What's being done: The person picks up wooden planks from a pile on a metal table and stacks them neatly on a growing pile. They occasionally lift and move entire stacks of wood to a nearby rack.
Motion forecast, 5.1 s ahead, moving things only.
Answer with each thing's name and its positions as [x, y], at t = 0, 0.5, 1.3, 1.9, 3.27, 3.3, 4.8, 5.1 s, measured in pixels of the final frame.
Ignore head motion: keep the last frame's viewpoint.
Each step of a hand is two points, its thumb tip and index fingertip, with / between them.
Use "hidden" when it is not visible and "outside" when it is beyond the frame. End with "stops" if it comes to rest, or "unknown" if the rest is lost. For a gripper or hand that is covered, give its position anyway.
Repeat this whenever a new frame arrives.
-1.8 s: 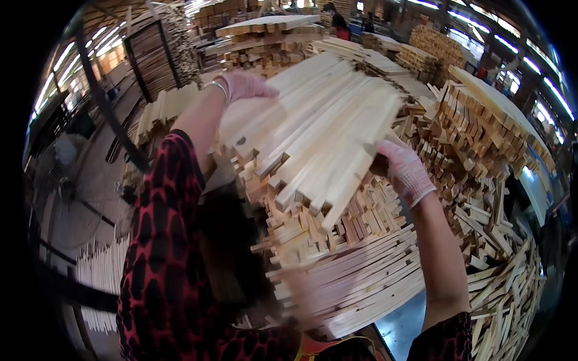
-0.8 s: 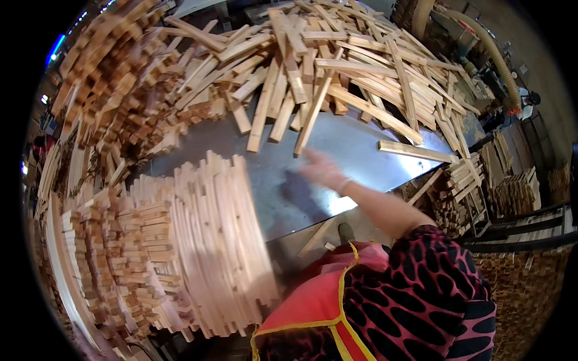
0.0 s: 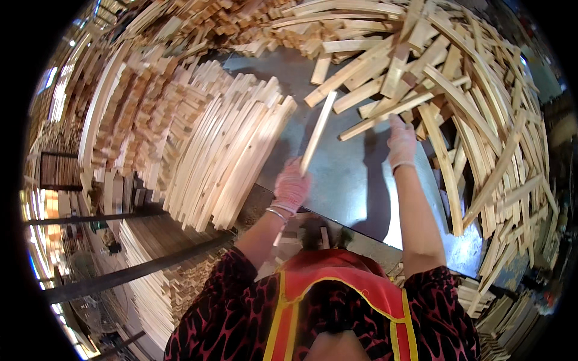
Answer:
wooden plank: [307, 158] [267, 156] hidden hidden hidden hidden hidden hidden
wooden plank: [399, 108] [320, 168] [267, 156] hidden hidden hidden hidden hidden
wooden plank: [348, 71] [348, 71] [355, 63] [326, 162] [279, 165] [279, 165] hidden hidden
wooden plank: [404, 45] [404, 45] [400, 30] [349, 171] [374, 144] [368, 148] [358, 151] [358, 151]
wooden plank: hidden hidden hidden hidden [388, 147] [388, 147] [346, 185] [315, 177]
wooden plank: hidden hidden hidden hidden [386, 162] [381, 169] [373, 189] [373, 189]
wooden plank: hidden hidden hidden hidden hidden hidden [455, 138] [407, 162]
wooden plank: hidden hidden hidden hidden hidden hidden [477, 100] [357, 194]
left hand: [310, 175]/[301, 155] [295, 180]/[296, 161] [341, 99]/[330, 80] [320, 212]/[318, 206] [351, 219]/[342, 212] [345, 227]/[334, 222] [342, 212]/[335, 185] [316, 193]/[316, 178]
right hand: [390, 116]/[398, 120] [305, 203]/[301, 194] [387, 67]/[404, 58] [333, 212]/[349, 188] [362, 205]/[370, 188] [363, 204]/[371, 189] [449, 183]/[470, 164] [366, 177]/[370, 164]

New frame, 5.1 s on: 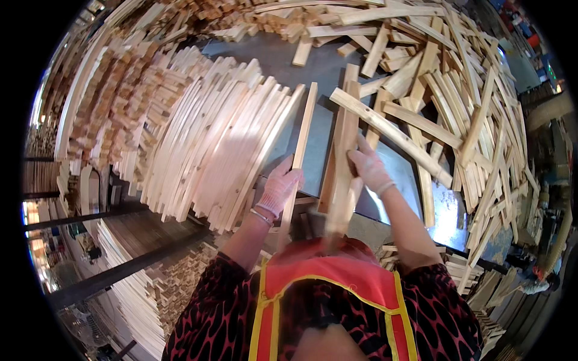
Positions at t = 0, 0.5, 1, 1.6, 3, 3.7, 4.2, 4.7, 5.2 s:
wooden plank: [346, 122] [346, 122] [341, 128] [310, 144] [296, 139] hidden hidden hidden hidden
wooden plank: [299, 155] [283, 137] [280, 147] [280, 147] hidden hidden hidden hidden hidden
wooden plank: [368, 144] [368, 144] [368, 144] [314, 168] [338, 157] [299, 135] hidden hidden hidden
wooden plank: [392, 134] [392, 134] [369, 147] [326, 150] [350, 151] [311, 137] hidden hidden hidden
wooden plank: hidden [376, 88] [376, 88] [376, 88] [376, 88] [376, 83] [396, 139] [359, 154] [318, 146]
wooden plank: hidden hidden hidden hidden hidden [508, 130] [508, 130] [483, 160] [329, 149]
left hand: [301, 171]/[300, 157] [268, 177]/[265, 154] [336, 185]/[325, 158] [305, 201]/[291, 177] [299, 190]/[303, 168] [297, 185]/[290, 162] [309, 189]/[299, 163] [334, 200]/[331, 181] [306, 198]/[300, 173]
right hand: [351, 153]/[353, 141] [322, 158]/[328, 133] [367, 149]/[382, 139] [311, 163]/[327, 152] [337, 167]/[361, 143] [356, 97]/[355, 82] [386, 167]/[384, 152] [467, 157]/[482, 147] [322, 169]/[327, 164]

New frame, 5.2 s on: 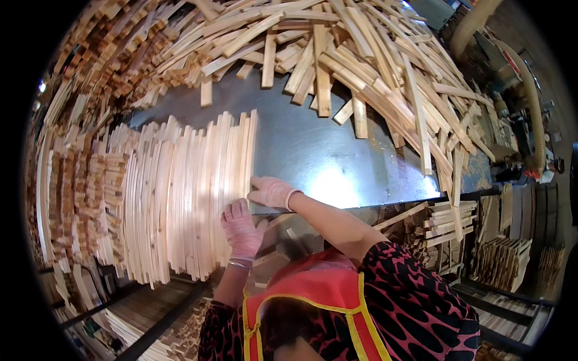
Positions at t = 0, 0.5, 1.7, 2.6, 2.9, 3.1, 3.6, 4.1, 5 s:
wooden plank: [417, 113] [415, 119] [250, 181] hidden hidden hidden hidden hidden hidden
wooden plank: hidden hidden [354, 133] [255, 192] [255, 192] [255, 192] hidden hidden hidden
wooden plank: hidden hidden hidden [371, 86] [367, 93] [344, 164] [279, 195] [288, 172] [287, 175]
wooden plank: hidden hidden hidden hidden hidden hidden hidden [395, 88] [336, 186]
left hand: [258, 222]/[243, 202] [311, 205]/[302, 182] [261, 192]/[252, 174] [174, 244]/[158, 232] [184, 235]/[161, 220] [176, 237]/[153, 231] [262, 190]/[236, 178] [282, 179]/[268, 167] [291, 233]/[270, 201]
right hand: [257, 190]/[262, 183] [409, 147]/[422, 128] [342, 191]/[343, 183] [379, 98]/[373, 70] [370, 103]/[368, 71] [330, 161]/[332, 128] [282, 184]/[285, 163] [379, 107]/[386, 86] [359, 175]/[348, 166]

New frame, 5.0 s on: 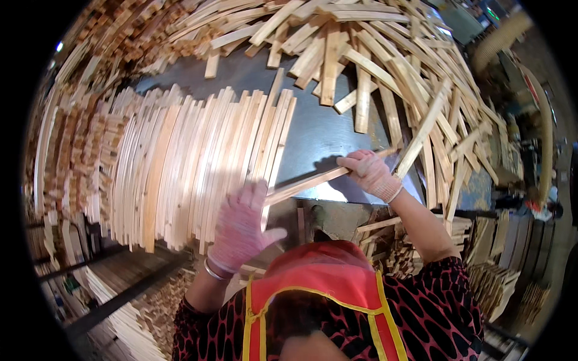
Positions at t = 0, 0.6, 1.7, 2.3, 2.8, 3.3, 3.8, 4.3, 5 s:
wooden plank: [327, 176] [407, 32] hidden hidden hidden hidden hidden hidden hidden
wooden plank: [424, 126] [424, 126] [286, 148] [281, 171] hidden hidden hidden hidden hidden
wooden plank: hidden hidden [416, 112] [329, 178] [285, 165] [283, 162] hidden hidden hidden
tan wooden plank: hidden hidden [327, 67] [327, 67] [334, 63] [310, 163] [297, 168] [296, 157] hidden
wooden plank: hidden hidden hidden [393, 155] [393, 155] [393, 155] [327, 167] [307, 151] [285, 162]
wooden plank: hidden hidden hidden hidden hidden [364, 91] [364, 91] [371, 88] [297, 170]
left hand: [269, 215]/[253, 179] [315, 209]/[314, 187] [283, 166]/[276, 144] [246, 224]/[229, 206] [284, 193]/[283, 173] [309, 177]/[305, 171] [289, 204]/[283, 183] [298, 199]/[291, 177] [315, 230]/[316, 207]
right hand: [352, 169]/[342, 158] [410, 53]/[416, 47] [403, 201]/[398, 191] [323, 180]/[335, 164] [327, 78]/[340, 70] [335, 188]/[333, 170] [320, 171]/[334, 159] [358, 111]/[370, 96] [324, 193]/[341, 171]

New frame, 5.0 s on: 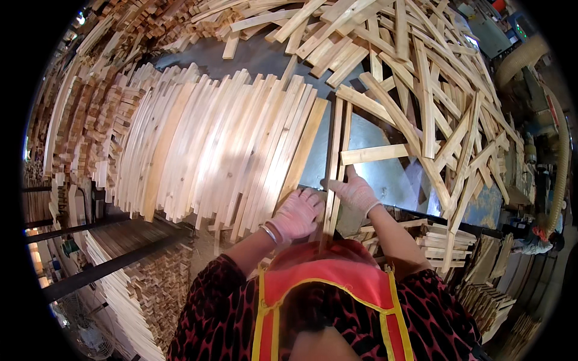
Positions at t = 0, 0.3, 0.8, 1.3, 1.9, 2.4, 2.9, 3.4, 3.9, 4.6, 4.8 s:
pair of wooden planks: [336, 167] [327, 167] [307, 148] [297, 153] hidden hidden hidden hidden hidden hidden hidden
wooden plank: [379, 153] [379, 153] [360, 140] [292, 139] [283, 139] [301, 141] hidden hidden hidden hidden hidden
wooden plank: [426, 95] [426, 95] [426, 95] [445, 87] [391, 14] hidden hidden hidden hidden hidden hidden
wooden plank: hidden hidden hidden hidden hidden [344, 101] [303, 154] hidden hidden hidden hidden
wooden plank: hidden hidden hidden hidden hidden hidden [379, 86] [336, 169] hidden hidden hidden
bundle of pale wooden planks: hidden hidden hidden hidden hidden hidden hidden [284, 172] [308, 164] [333, 163] [325, 100]
left hand: [313, 221]/[317, 198] [292, 206]/[296, 186] [301, 192]/[300, 170] [287, 192]/[286, 166] [288, 183]/[286, 155] [307, 186]/[301, 161] [300, 181]/[298, 159] [226, 216]/[210, 201] [280, 251]/[280, 255] [319, 162]/[299, 155] [299, 136]/[275, 109]
right hand: [326, 184]/[347, 165] [314, 181]/[337, 165] [364, 149]/[367, 127] [451, 68]/[442, 69] [304, 185]/[303, 167] [333, 94]/[337, 74] [388, 114]/[379, 93] [326, 189]/[344, 165] [330, 155]/[340, 137] [339, 143]/[341, 132] [341, 102]/[349, 74]

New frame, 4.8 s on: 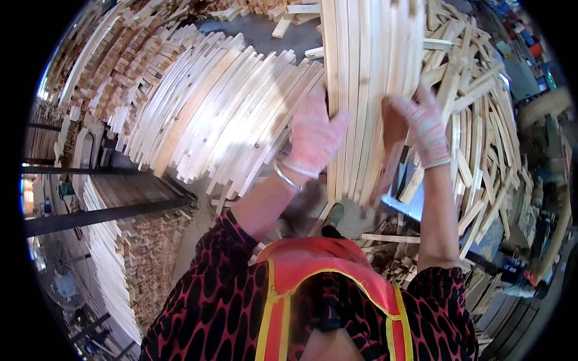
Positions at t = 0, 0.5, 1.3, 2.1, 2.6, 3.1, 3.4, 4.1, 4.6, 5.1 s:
bundle of pale wooden planks: [368, 95] [343, 167] [329, 140] [315, 152] stops
wooden plank: hidden hidden [422, 143] [373, 140] [370, 67] [316, 92] [282, 130] [286, 126] [267, 117] [335, 166]
wooden plank: hidden hidden hidden hidden [384, 81] [346, 86] [294, 116] [302, 116] [285, 113] [348, 160]
wooden plank: hidden hidden hidden hidden hidden hidden [404, 80] [445, 68] [446, 70] [461, 75]
left hand: [343, 119]/[327, 88] [309, 155]/[314, 128] [340, 169]/[336, 139] [290, 137]/[287, 131] [247, 191]/[244, 172] [322, 161]/[309, 131] [295, 140]/[289, 125] [290, 153]/[282, 130] [279, 169]/[277, 141] [320, 227]/[307, 196]
right hand: [389, 97]/[398, 76] [368, 166]/[380, 149] [421, 177]/[431, 161] [400, 234]/[400, 222] [357, 131]/[377, 127] [322, 173]/[336, 141] [370, 127]/[359, 129] [451, 95]/[445, 99] [367, 109]/[393, 95] [451, 124]/[457, 105]

